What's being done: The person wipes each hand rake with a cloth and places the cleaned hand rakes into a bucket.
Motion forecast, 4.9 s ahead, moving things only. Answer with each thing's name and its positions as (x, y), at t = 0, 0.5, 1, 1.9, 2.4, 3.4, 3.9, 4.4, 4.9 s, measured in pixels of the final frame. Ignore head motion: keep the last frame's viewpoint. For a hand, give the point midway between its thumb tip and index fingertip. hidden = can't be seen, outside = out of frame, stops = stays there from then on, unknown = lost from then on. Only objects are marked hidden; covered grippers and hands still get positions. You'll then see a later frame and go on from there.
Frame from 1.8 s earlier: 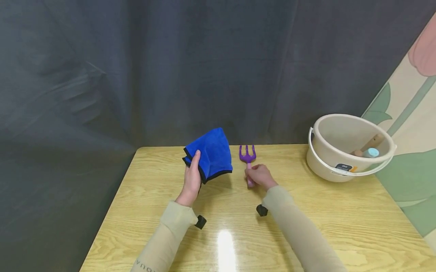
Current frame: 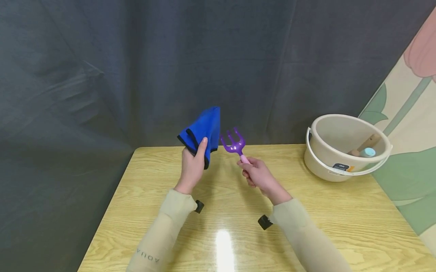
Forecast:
blue cloth with black trim: (202, 134) (220, 134) (220, 135) (226, 142) (220, 139) (213, 138) (223, 143) (214, 138) (216, 142)
purple hand rake with pink handle: (240, 153) (232, 154) (232, 154) (232, 157) (231, 158) (230, 158) (232, 157) (230, 159) (229, 160)
left hand: (211, 139) (226, 142) (231, 143) (229, 151) (214, 143) (228, 146) (235, 155) (223, 145) (228, 148)
right hand: (244, 164) (236, 163) (237, 161) (236, 164) (237, 166) (236, 167) (238, 166) (237, 168) (236, 169)

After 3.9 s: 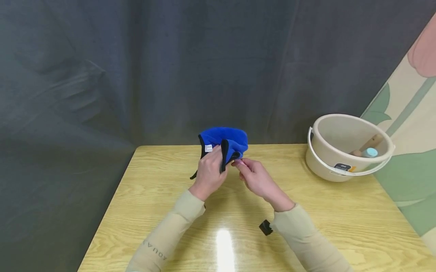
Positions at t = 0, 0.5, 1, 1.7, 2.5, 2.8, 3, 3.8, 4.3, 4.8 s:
blue cloth with black trim: (224, 143) (216, 138) (217, 141) (226, 145) (222, 145) (226, 149) (228, 151) (220, 143) (190, 128) (216, 139)
left hand: (236, 154) (225, 145) (229, 148) (234, 150) (228, 148) (236, 155) (241, 158) (220, 141) (209, 130) (235, 148)

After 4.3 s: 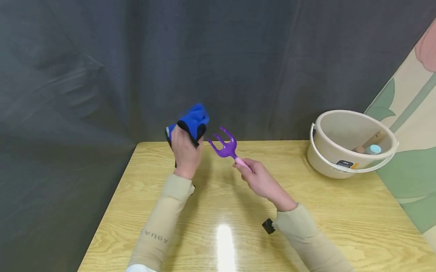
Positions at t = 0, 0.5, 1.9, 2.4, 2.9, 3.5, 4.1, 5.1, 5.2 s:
blue cloth with black trim: (191, 125) (218, 136) (221, 139) (228, 148) (207, 148) (210, 143) (229, 150) (205, 137) (205, 140)
purple hand rake with pink handle: (234, 156) (235, 155) (235, 154) (239, 154) (248, 147) (232, 157) (233, 150) (231, 161) (230, 161)
left hand: (210, 127) (236, 145) (236, 146) (240, 154) (208, 149) (201, 135) (230, 155) (205, 140) (206, 141)
right hand: (239, 166) (240, 164) (241, 165) (246, 166) (253, 157) (240, 170) (241, 166) (241, 177) (240, 177)

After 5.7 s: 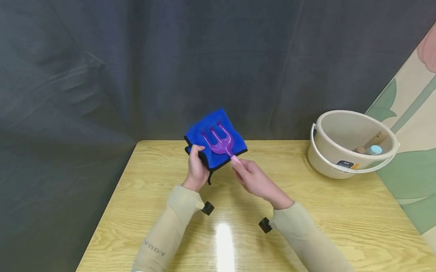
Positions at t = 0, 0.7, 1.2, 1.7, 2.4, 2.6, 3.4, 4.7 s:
blue cloth with black trim: (215, 139) (218, 143) (204, 136) (207, 139) (220, 145) (229, 152) (200, 138) (215, 143)
purple hand rake with pink handle: (230, 153) (229, 151) (230, 159) (230, 162) (229, 153) (232, 147) (226, 167) (223, 154)
left hand: (212, 142) (216, 143) (207, 138) (207, 141) (223, 155) (234, 161) (193, 130) (207, 138)
right hand: (239, 169) (237, 166) (239, 174) (239, 177) (237, 168) (239, 162) (235, 182) (232, 169)

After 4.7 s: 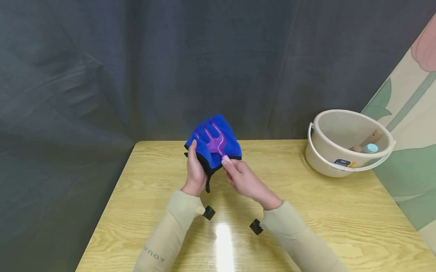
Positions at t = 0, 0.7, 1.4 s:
blue cloth with black trim: (213, 142) (200, 140) hidden
purple hand rake with pink handle: (221, 153) (226, 163) hidden
left hand: (206, 137) (196, 133) unknown
right hand: (231, 168) (235, 178) unknown

